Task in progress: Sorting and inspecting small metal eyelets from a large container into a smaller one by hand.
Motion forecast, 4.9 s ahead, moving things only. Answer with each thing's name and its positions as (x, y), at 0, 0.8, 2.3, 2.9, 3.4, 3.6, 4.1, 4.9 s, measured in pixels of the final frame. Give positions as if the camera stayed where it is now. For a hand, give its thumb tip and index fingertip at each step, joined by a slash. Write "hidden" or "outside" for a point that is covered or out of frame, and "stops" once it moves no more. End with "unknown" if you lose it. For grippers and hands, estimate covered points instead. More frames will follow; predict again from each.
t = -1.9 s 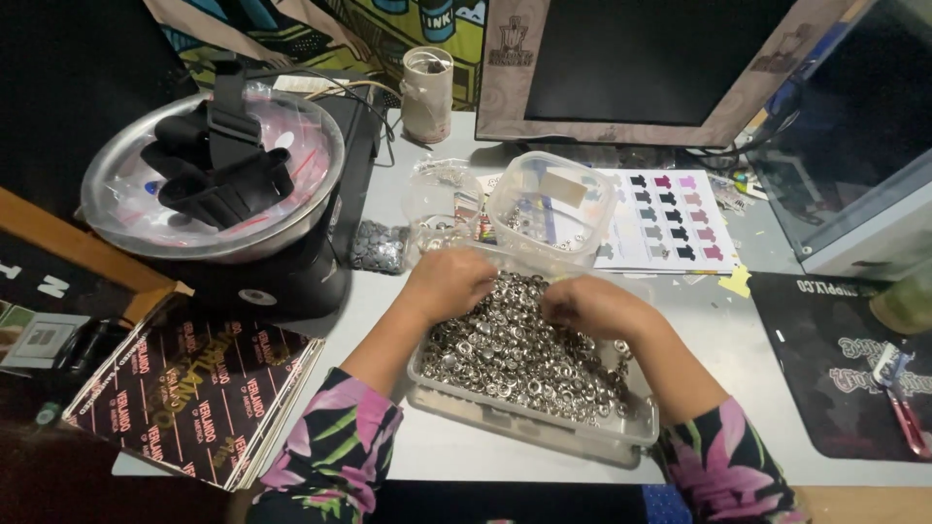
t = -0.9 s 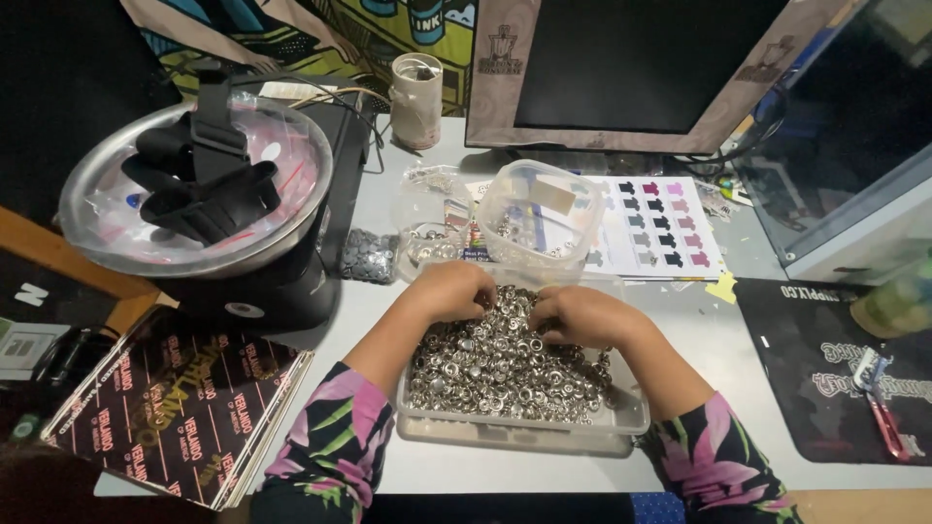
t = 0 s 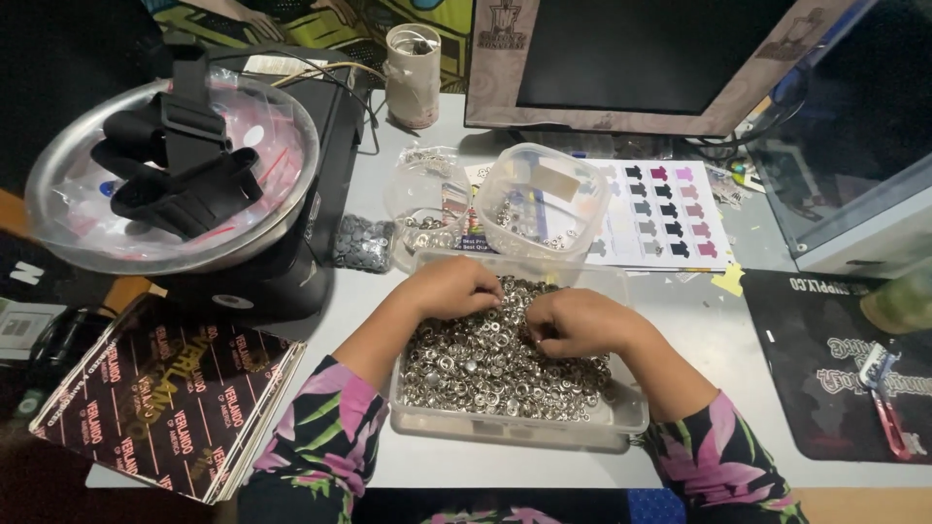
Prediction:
small silver eyelet: (499, 297) (415, 197) hidden hidden hidden hidden hidden hidden
small silver eyelet: hidden hidden (505, 281) (474, 224) (407, 216) hidden hidden hidden
small silver eyelet: hidden hidden hidden hidden hidden hidden (521, 284) (427, 207)
left hand: (497, 304)/(504, 304) (411, 204)/(410, 204) (509, 294)/(517, 282) (476, 233)/(477, 226) (414, 220)/(412, 212) (426, 228)/(418, 212) (515, 298)/(526, 281) (431, 212)/(425, 207)
right hand: (540, 348)/(541, 342) (542, 322)/(535, 317) (525, 293)/(519, 293) (517, 302)/(514, 298) (514, 313)/(506, 308) (515, 309)/(509, 304) (530, 289)/(528, 281) (514, 295)/(503, 290)

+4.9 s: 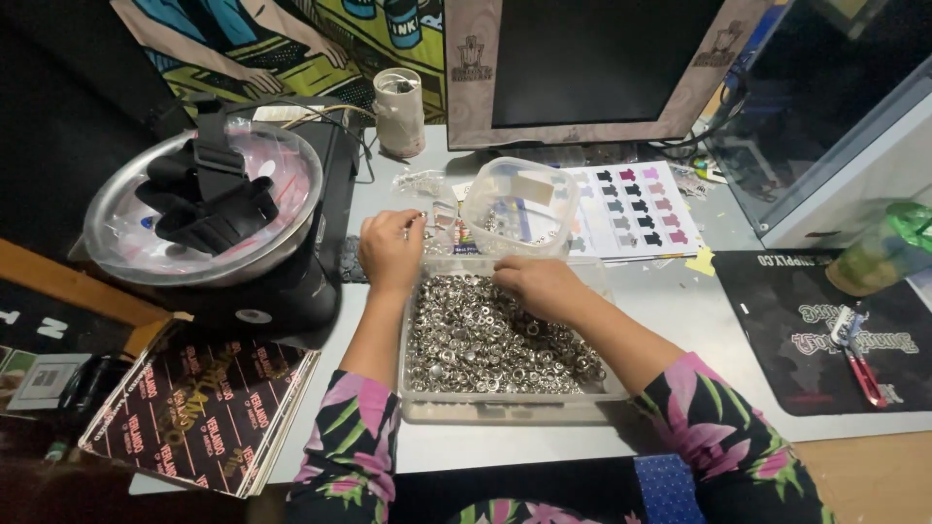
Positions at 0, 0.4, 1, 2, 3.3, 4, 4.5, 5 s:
small silver eyelet: (421, 217) (420, 225) (439, 224) hidden hidden hidden hidden hidden
small silver eyelet: hidden hidden hidden hidden (510, 297) (509, 291) (473, 247) (414, 217)
left hand: (425, 220)/(419, 217) (425, 225)/(422, 225) (443, 227)/(440, 223) (447, 239)/(454, 235) (504, 310)/(507, 297) (502, 296)/(506, 290) (474, 243)/(474, 243) (420, 223)/(411, 213)
right hand: (505, 287)/(495, 284) (499, 285)/(485, 279) (491, 283)/(489, 280) (532, 287)/(525, 285) (523, 302)/(524, 301) (515, 298)/(509, 289) (520, 286)/(514, 281) (522, 281)/(518, 277)

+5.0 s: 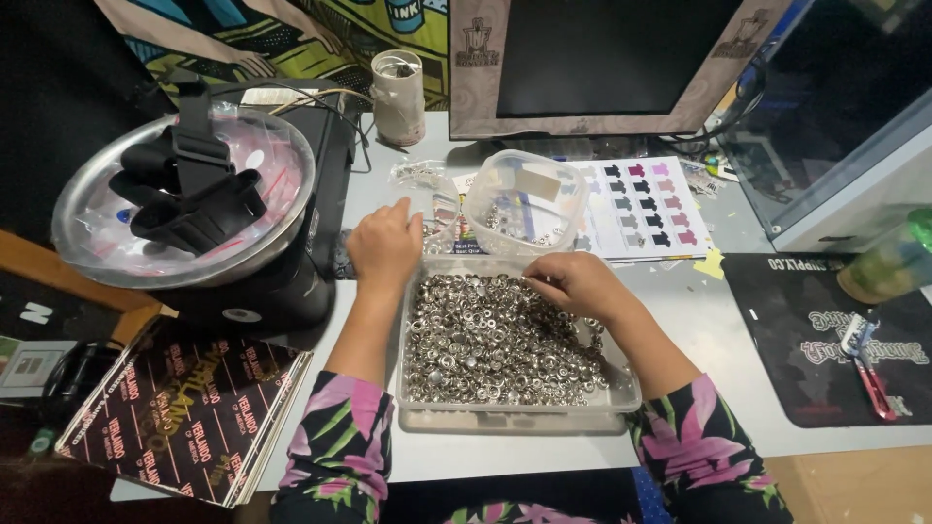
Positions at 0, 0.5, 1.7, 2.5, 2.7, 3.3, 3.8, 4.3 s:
small silver eyelet: hidden (514, 284) (425, 223) hidden hidden hidden hidden hidden
small silver eyelet: hidden hidden hidden hidden (472, 285) (485, 269) (416, 211) (430, 217)
left hand: (420, 218)/(410, 206) (510, 292)/(506, 282) (427, 224)/(422, 228) (468, 299)/(474, 285) (471, 295)/(476, 291) (487, 274)/(489, 279) (419, 209)/(412, 217) (435, 224)/(428, 223)
right hand: (527, 281)/(522, 277) (523, 287)/(517, 286) (528, 338)/(496, 330) (545, 311)/(525, 297) (544, 315)/(527, 305) (536, 304)/(527, 298) (535, 330)/(512, 323) (530, 314)/(515, 310)

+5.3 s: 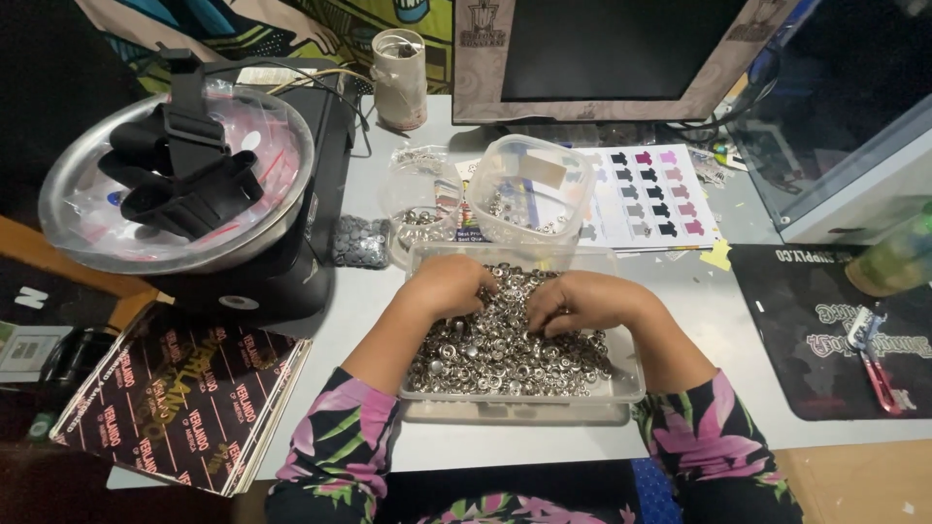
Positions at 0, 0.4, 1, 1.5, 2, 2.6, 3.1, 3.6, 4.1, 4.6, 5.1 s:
small silver eyelet: hidden hidden (522, 295) (453, 218) (430, 217) hidden hidden hidden hidden hidden hidden
small silver eyelet: hidden hidden hidden hidden hidden (470, 298) (445, 209) (417, 208) hidden hidden hidden
small silver eyelet: hidden hidden hidden hidden hidden hidden hidden hidden hidden (518, 288) (513, 264)
left hand: (479, 304)/(494, 294) (495, 304)/(504, 295) (516, 306)/(514, 301) (456, 227)/(453, 225) (436, 223)/(433, 218) (468, 309)/(467, 302) (450, 216)/(447, 210) (424, 211)/(416, 211) (495, 299)/(497, 293) (515, 297)/(518, 295) (511, 273)/(515, 263)
right hand: (541, 337)/(527, 337) (546, 347)/(533, 350) (526, 304)/(523, 292) (524, 322)/(512, 312) (536, 345)/(511, 334) (532, 304)/(521, 296) (543, 319)/(533, 310) (533, 321)/(513, 310) (541, 313)/(537, 314) (525, 291)/(520, 285) (527, 282)/(514, 268)

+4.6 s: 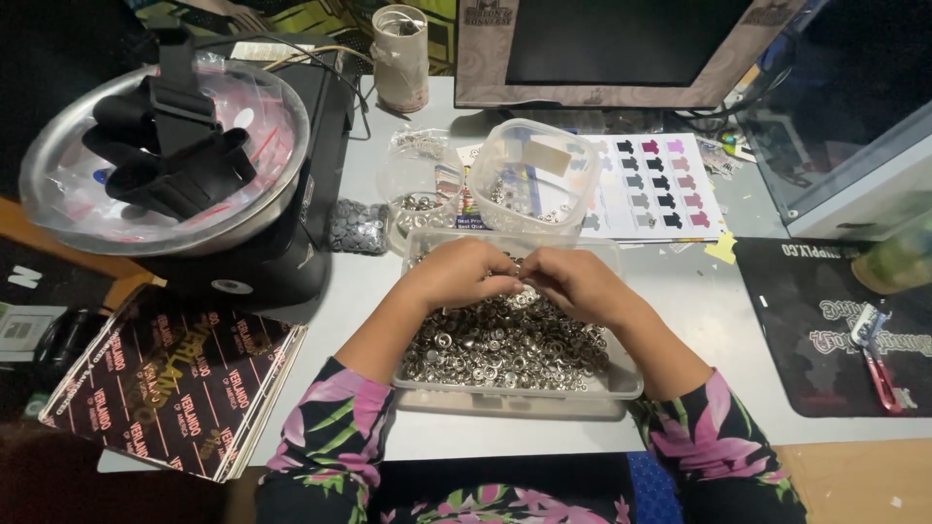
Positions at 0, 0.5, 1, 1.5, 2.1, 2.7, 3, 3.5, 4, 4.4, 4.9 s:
small silver eyelet: (521, 278) (516, 254) (424, 197) (439, 196) hidden hidden hidden hidden hidden hidden hidden
small silver eyelet: hidden hidden hidden hidden (524, 277) (405, 185) (417, 186) hidden hidden hidden hidden
small silver eyelet: hidden hidden hidden hidden hidden hidden hidden (516, 268) (522, 274) (510, 261) (452, 190)
left hand: (518, 287)/(520, 285) (514, 262)/(519, 253) (434, 204)/(418, 202) (446, 207)/(440, 191) (521, 288)/(520, 283) (406, 192)/(400, 195) (420, 187)/(413, 188) (507, 278)/(515, 268) (516, 282)/(519, 277) (506, 268)/(508, 265) (453, 194)/(450, 193)
right hand: (528, 282)/(523, 275) (531, 273)/(518, 258) (555, 299)/(557, 294) (555, 286)/(547, 283) (530, 280)/(524, 273) (557, 281)/(548, 269) (560, 286)/(554, 279) (537, 279)/(528, 274) (532, 281)/(522, 275) (558, 261)/(550, 249) (560, 274)/(553, 271)

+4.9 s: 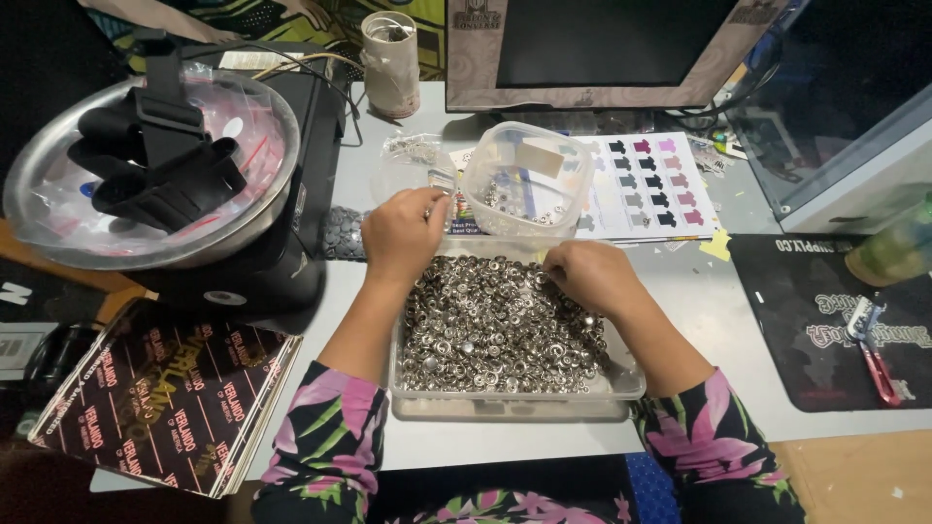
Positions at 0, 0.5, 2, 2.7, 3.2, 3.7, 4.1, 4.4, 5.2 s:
small silver eyelet: (446, 196) (412, 193) hidden hidden hidden hidden hidden hidden hidden
small silver eyelet: hidden hidden (518, 276) (428, 198) (425, 204) hidden hidden hidden hidden
small silver eyelet: hidden hidden hidden hidden hidden hidden (478, 278) (510, 281) (498, 282)
left hand: (447, 201)/(443, 200) (413, 200)/(409, 203) (516, 285)/(513, 278) (427, 199)/(422, 201) (432, 207)/(427, 199) (471, 279)/(489, 268) (469, 287)/(479, 280) (497, 285)/(508, 285) (489, 286)/(497, 284)
right hand: (556, 277)/(549, 275) (550, 291)/(540, 282) (525, 274)/(514, 272) (525, 296)/(520, 293) (529, 301)/(526, 299) (527, 302)/(527, 298) (527, 302)/(527, 299) (521, 292)/(519, 291) (532, 298)/(526, 291)

